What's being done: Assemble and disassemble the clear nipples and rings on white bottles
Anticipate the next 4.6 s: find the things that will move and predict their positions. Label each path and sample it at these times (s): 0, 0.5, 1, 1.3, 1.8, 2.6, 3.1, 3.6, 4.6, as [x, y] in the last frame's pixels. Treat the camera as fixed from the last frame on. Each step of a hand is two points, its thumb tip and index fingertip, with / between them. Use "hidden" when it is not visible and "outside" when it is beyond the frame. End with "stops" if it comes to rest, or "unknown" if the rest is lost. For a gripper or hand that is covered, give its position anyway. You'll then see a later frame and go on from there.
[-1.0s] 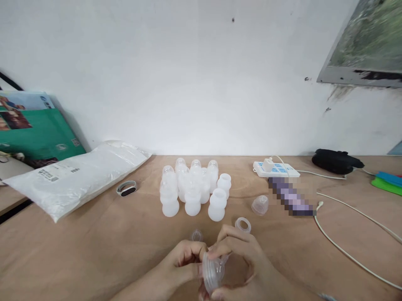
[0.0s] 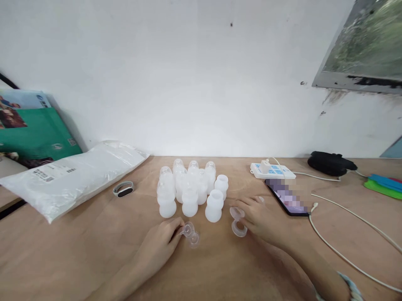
clear screw ring: [237, 213] [240, 223] [242, 227] stops
clear screw ring: [239, 228] [252, 242] [257, 243] stops
white baby bottle with nipple: [210, 176] [210, 176] [210, 176] [209, 177] [211, 194] [180, 247] [195, 245] [206, 258] [204, 256]
clear dome bottle cap: [210, 166] [210, 166] [210, 166] [210, 166] [248, 184] [273, 193] [259, 220] stops
left hand: [182, 226]/[182, 239] [175, 235]/[188, 231] [184, 232]/[185, 236] [181, 234]/[186, 227] [183, 232]/[175, 203] [182, 265]/[177, 228] [201, 263]/[199, 234] [209, 277]/[212, 254] [196, 273]/[206, 253]
right hand: [245, 215]/[230, 212] [245, 228]/[238, 226] [231, 194]/[227, 199] [212, 167]/[207, 160] [244, 186]/[246, 178] [270, 189]/[275, 187] [254, 212]/[261, 210] [211, 255]/[220, 245] [211, 270]/[204, 229]

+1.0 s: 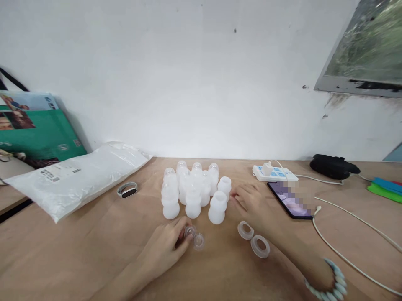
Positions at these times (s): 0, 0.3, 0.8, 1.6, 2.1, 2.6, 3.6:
white baby bottle with nipple: [214, 177] [213, 179] [217, 195] [184, 248] [200, 245] [212, 258] [209, 256]
clear dome bottle cap: [214, 168] [214, 168] [255, 185] [277, 195] [263, 222] stops
left hand: [188, 232]/[189, 236] [185, 235]/[190, 228] [188, 232]/[181, 203] [187, 265]/[181, 228] [206, 264]/[204, 235] [214, 278]/[216, 255] [201, 274]/[211, 254]
right hand: [235, 196]/[230, 200] [216, 169]/[210, 162] [249, 188]/[251, 179] [274, 191]/[279, 189] [258, 214]/[264, 212] [217, 256]/[225, 246] [217, 271]/[209, 230]

